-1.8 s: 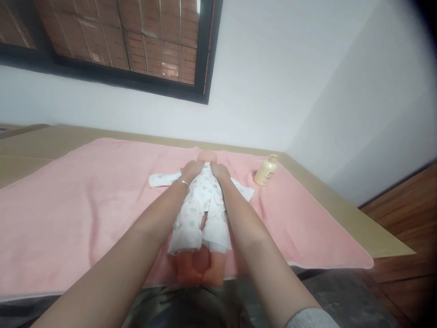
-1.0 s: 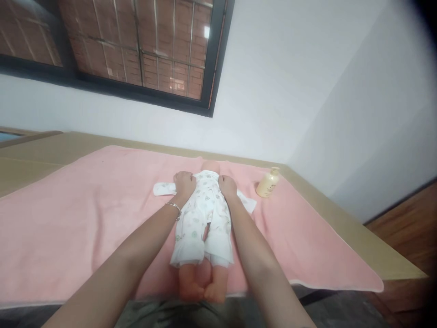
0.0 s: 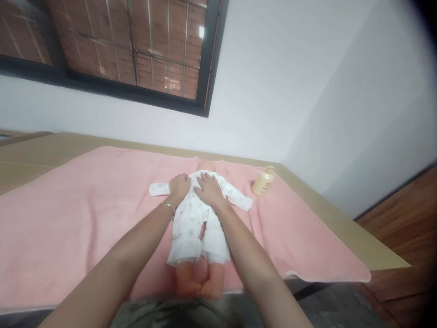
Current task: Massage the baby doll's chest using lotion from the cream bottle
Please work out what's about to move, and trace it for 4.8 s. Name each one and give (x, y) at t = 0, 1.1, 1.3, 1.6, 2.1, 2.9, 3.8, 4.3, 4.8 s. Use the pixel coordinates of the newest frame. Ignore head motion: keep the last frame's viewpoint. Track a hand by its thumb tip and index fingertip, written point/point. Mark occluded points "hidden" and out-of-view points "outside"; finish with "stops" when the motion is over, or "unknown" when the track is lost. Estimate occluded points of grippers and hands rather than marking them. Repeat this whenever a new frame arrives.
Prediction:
left hand: (188, 178)/(189, 181) (187, 178)/(188, 181) (187, 178)/(188, 181) (187, 178)/(187, 181) (187, 178)/(188, 181) (244, 158)/(252, 165) (249, 158)/(260, 165) (239, 151)/(250, 159) (199, 139)/(197, 121)
right hand: (197, 186)/(197, 176) (200, 185)/(199, 178) (198, 187)/(200, 177) (196, 195)/(199, 182) (198, 228)/(198, 211) (273, 163)/(273, 152) (262, 171)/(263, 167) (256, 159)/(256, 150) unknown

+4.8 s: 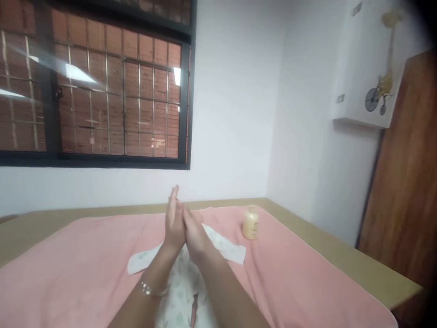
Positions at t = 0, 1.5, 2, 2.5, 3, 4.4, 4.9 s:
left hand: (182, 201)/(179, 186) (139, 226)/(157, 195) (205, 226)/(203, 205) (169, 216)/(170, 198) (172, 208)/(177, 194) (191, 216)/(192, 204) (183, 217)/(183, 211)

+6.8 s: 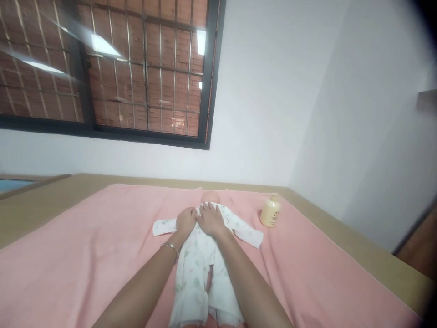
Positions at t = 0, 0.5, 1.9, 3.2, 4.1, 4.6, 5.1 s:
baby doll in white patterned outfit: (204, 250) (204, 251) (201, 248) (203, 242) (211, 237) (209, 243) (208, 245)
left hand: (195, 210)/(197, 215) (195, 210)/(196, 214) (192, 210)/(195, 215) (192, 210)/(194, 213) (207, 200)/(203, 206) (207, 202)/(204, 208) (207, 203)/(204, 209)
right hand: (199, 213)/(202, 206) (200, 213)/(205, 206) (204, 213)/(214, 206) (202, 211)/(207, 204) unknown

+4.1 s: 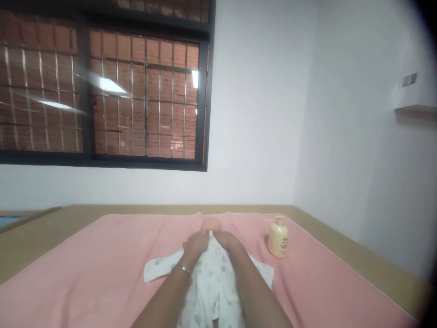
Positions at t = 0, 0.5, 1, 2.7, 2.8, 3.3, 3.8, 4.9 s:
baby doll in white patterned outfit: (213, 281) (210, 288) (209, 292) (211, 294) stops
left hand: (207, 229)/(203, 237) (207, 232)/(204, 239) (207, 234)/(205, 240) (206, 236)/(205, 243) (206, 236)/(205, 244) stops

